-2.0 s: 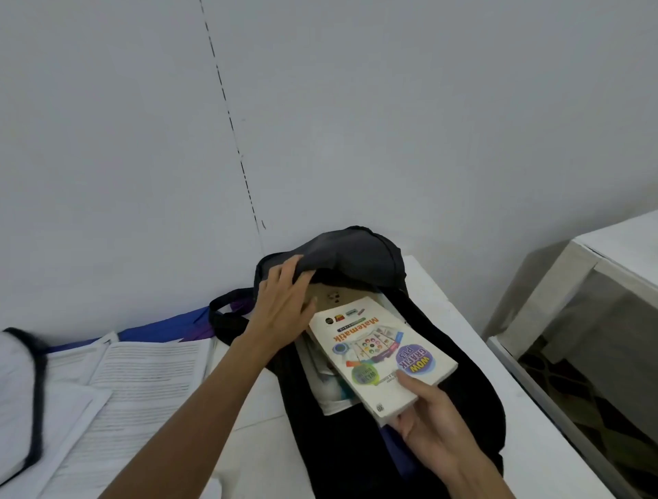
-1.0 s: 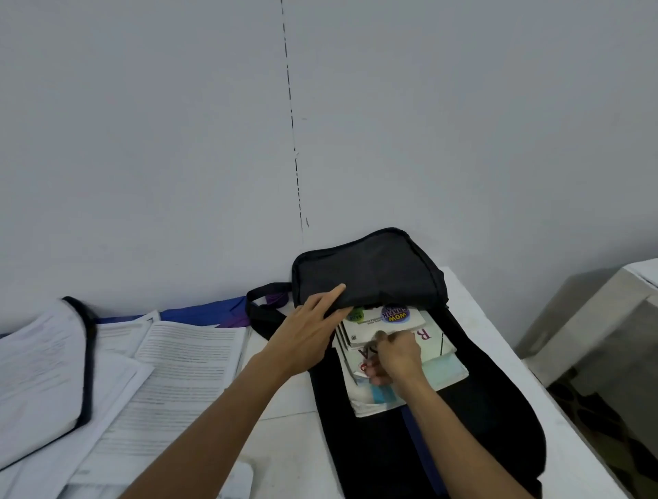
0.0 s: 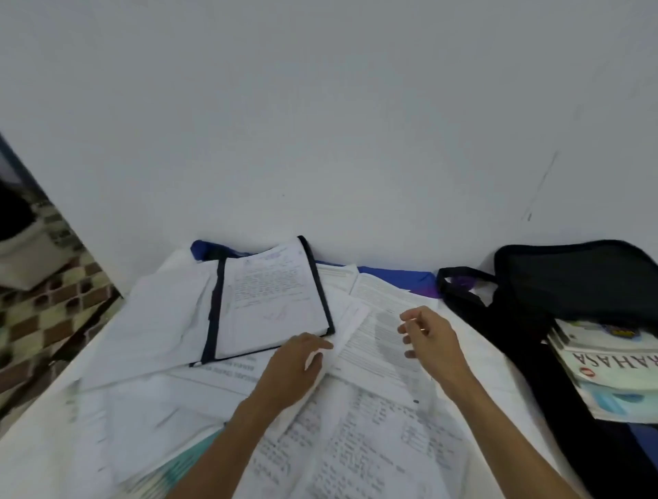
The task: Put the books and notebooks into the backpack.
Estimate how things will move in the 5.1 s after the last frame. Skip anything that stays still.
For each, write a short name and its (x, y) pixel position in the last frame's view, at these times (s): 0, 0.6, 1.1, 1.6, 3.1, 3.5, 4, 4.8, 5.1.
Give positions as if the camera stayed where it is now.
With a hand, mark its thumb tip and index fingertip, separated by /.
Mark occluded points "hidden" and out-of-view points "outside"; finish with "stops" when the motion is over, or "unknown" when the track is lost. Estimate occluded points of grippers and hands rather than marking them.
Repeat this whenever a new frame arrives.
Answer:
clear-cover file folder with black spine: (252, 307) (261, 304) (277, 306) (310, 322) (440, 356) (439, 359) (444, 357) stops
stack of white papers with printed title page: (231, 383) (231, 383) (231, 383) (231, 383) (225, 359) (230, 361) (247, 354) (306, 339) (312, 339)
left hand: (318, 355)/(331, 348) (233, 357)/(231, 330) (225, 364)/(227, 332) (163, 313)/(105, 297) (266, 348)/(276, 320) (263, 349)/(263, 300) (257, 283)/(252, 284) (279, 327)/(264, 307) (274, 329)/(265, 308)
right hand: (409, 321)/(400, 319) (308, 312)/(317, 314) (311, 318)/(311, 303) (355, 359)/(359, 338) (462, 389)/(463, 375) (467, 391)/(492, 373) (325, 349)/(319, 343) (312, 360)/(327, 342) (322, 352)/(345, 345)

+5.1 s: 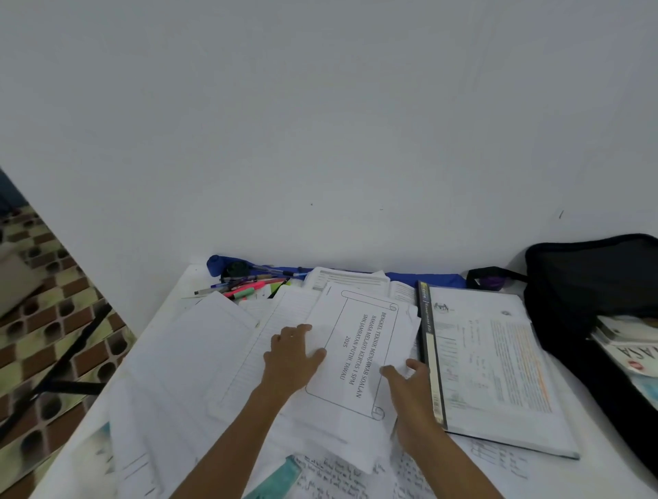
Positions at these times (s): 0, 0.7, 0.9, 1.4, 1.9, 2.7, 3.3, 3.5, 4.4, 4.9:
stack of white papers with printed title page: (355, 353) (319, 365) (294, 364) (263, 393) (166, 359) (162, 381) (204, 369) (230, 378) (180, 374) (169, 398)
left hand: (323, 347)/(308, 324) (275, 348)/(249, 339) (267, 353)/(241, 343) (259, 385)/(257, 358) (187, 400)/(183, 395) (161, 393)/(149, 392) (201, 381)/(188, 360) (223, 382)/(209, 355) (183, 387)/(171, 379) (162, 397)/(131, 391)
right hand: (382, 369)/(401, 359) (360, 363)/(372, 349) (350, 361)/(373, 355) (345, 374)/(350, 389) (253, 318)/(252, 312) (235, 346)/(246, 343) (288, 355)/(286, 340) (311, 370)/(318, 362) (262, 358)/(262, 338) (246, 367)/(257, 354)

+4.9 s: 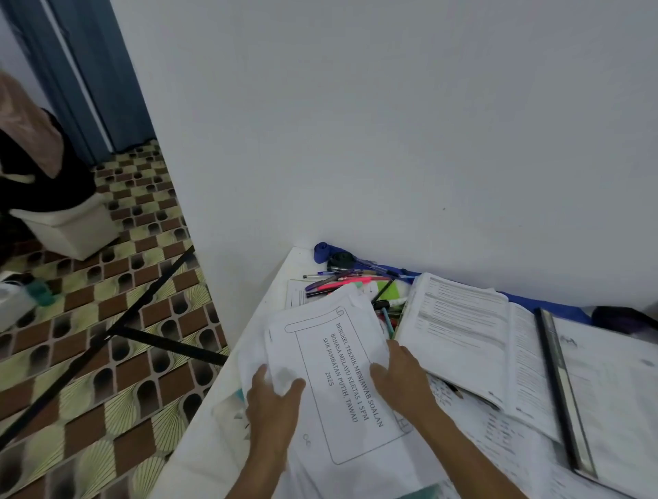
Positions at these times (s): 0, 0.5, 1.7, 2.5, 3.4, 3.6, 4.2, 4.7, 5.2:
stack of white papers with printed title page: (344, 386) (348, 403) (386, 336) (442, 368) (432, 369) (421, 374) (418, 371) (419, 375) (438, 382)
left hand: (300, 377)/(264, 363) (293, 373)/(278, 361) (343, 329)/(322, 290) (396, 358)/(381, 323) (385, 350)/(372, 325) (374, 362)/(354, 333) (374, 375)/(362, 357) (377, 384)/(366, 371) (403, 370)/(378, 347)
right hand: (374, 364)/(380, 352) (371, 368)/(373, 366) (432, 331)/(437, 307) (476, 374)/(489, 355) (462, 377)/(469, 360) (443, 398)/(454, 384) (436, 400)/(446, 388) (441, 401)/(451, 386) (452, 410)/(462, 381)

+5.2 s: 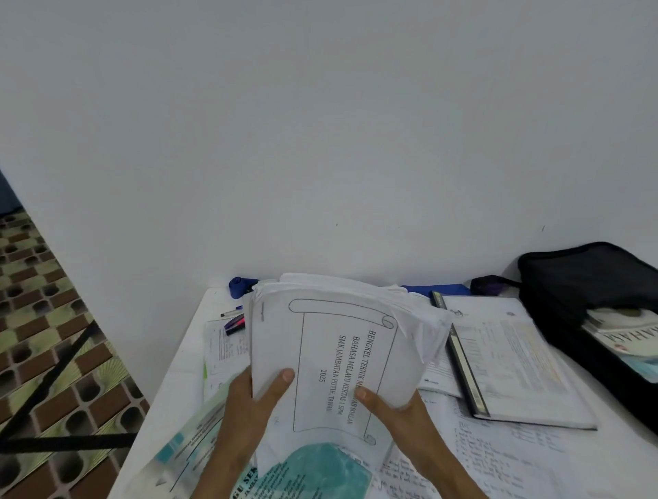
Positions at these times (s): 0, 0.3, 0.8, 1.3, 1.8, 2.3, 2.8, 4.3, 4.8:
clear-cover file folder with black spine: (509, 358) (509, 358) (509, 358) (509, 358) (509, 358) (442, 349) (444, 354) (407, 361) (462, 362)
stack of white papers with printed title page: (339, 372) (337, 378) (339, 382) (342, 354) (526, 368) (650, 366) (648, 366) (506, 350) (538, 355)
left hand: (297, 368)/(285, 358) (283, 269)/(279, 280) (273, 320)/(270, 301) (313, 362)/(293, 350) (498, 359)/(481, 344) (552, 399)/(513, 378) (549, 412)/(517, 379) (458, 384)/(427, 365) (538, 397)/(522, 379)
right hand: (357, 394)/(364, 366) (352, 399)/(362, 368) (358, 398)/(363, 371) (366, 371)/(367, 363) (570, 388)/(557, 366) outside outside (536, 354)/(537, 340) (547, 338)/(537, 352)

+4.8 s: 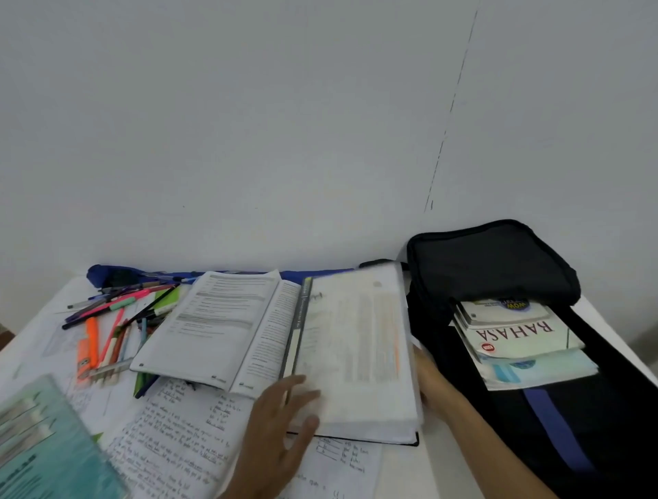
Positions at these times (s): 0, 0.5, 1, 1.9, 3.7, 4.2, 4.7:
clear-cover file folder with black spine: (352, 352) (345, 361) (349, 368) (342, 364) hidden hidden hidden
stack of white papers with printed title page: (360, 360) (352, 367) (356, 375) (341, 387) hidden hidden hidden
left hand: (316, 415)/(320, 391) (309, 363)/(305, 357) (317, 390)/(315, 366) (259, 368)/(275, 350) unknown
right hand: (387, 338)/(380, 352) (395, 368)/(382, 359) (398, 363)/(393, 368) (388, 361)/(383, 337) unknown

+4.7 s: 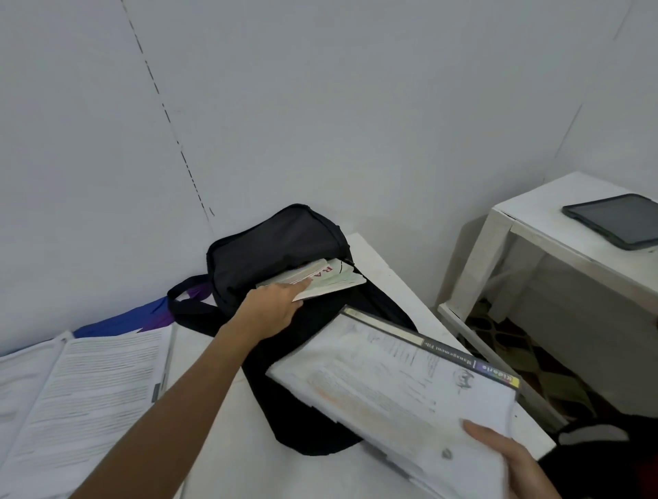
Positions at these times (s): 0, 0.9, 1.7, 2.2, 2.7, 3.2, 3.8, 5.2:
clear-cover file folder with black spine: hidden (343, 332) (355, 324) (355, 324) (359, 323) (354, 326) (354, 334) (354, 334)
printed textbook: (62, 406) (62, 406) (62, 406) (62, 406) (62, 406) (62, 406) (62, 406) (126, 386)
black backpack: (308, 309) (308, 309) (308, 309) (308, 309) (316, 324) (316, 326) (314, 329) (241, 343)

